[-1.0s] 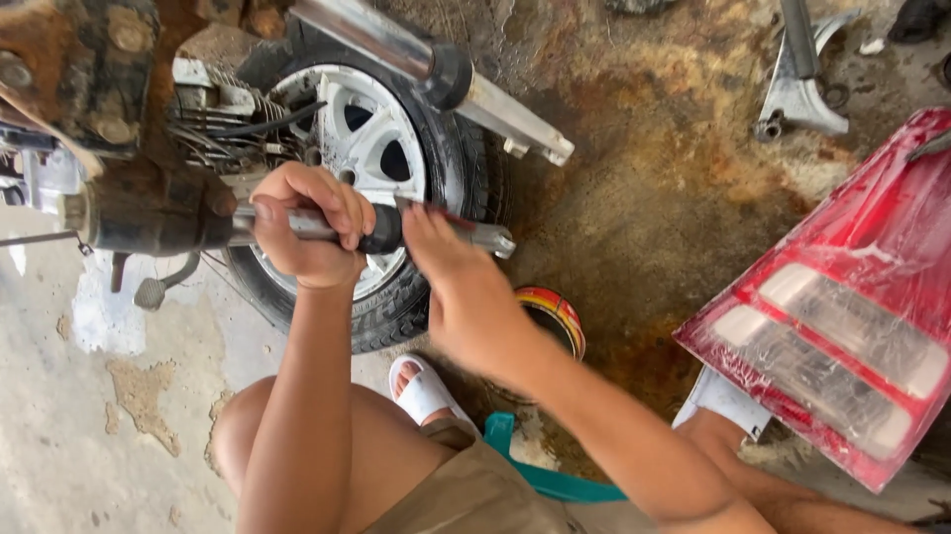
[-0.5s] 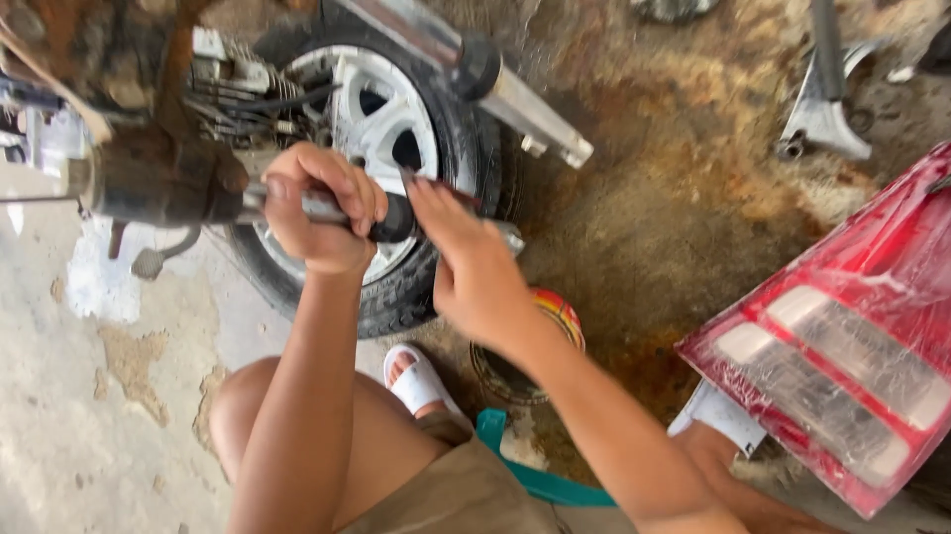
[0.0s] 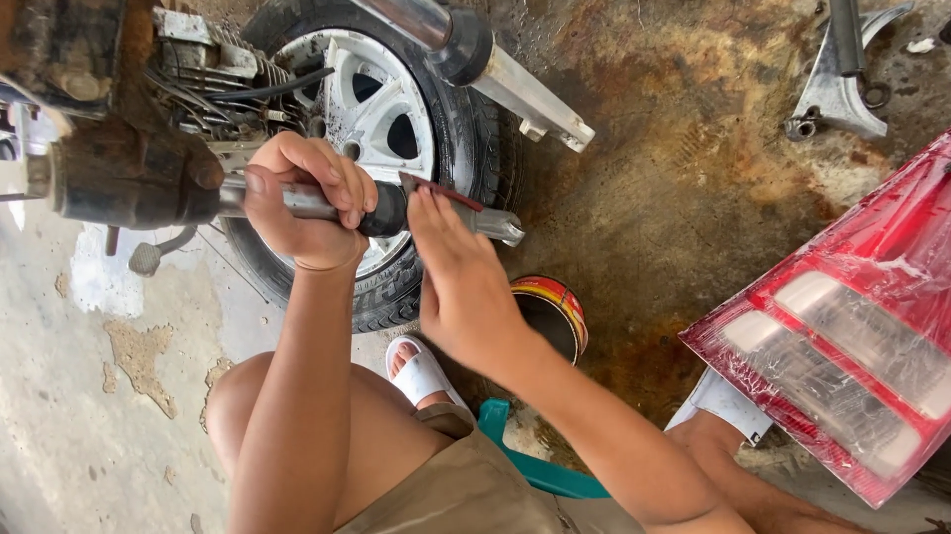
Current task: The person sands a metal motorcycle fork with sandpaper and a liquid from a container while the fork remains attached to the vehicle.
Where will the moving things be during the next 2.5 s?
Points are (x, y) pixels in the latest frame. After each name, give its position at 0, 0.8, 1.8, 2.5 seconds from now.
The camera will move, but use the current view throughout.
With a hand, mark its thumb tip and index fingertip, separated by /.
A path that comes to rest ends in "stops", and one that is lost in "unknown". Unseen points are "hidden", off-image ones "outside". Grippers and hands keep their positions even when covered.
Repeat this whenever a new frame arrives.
right hand: (443, 273)/(409, 194) (447, 268)/(403, 205) (437, 206)/(429, 176) (430, 220)/(395, 192)

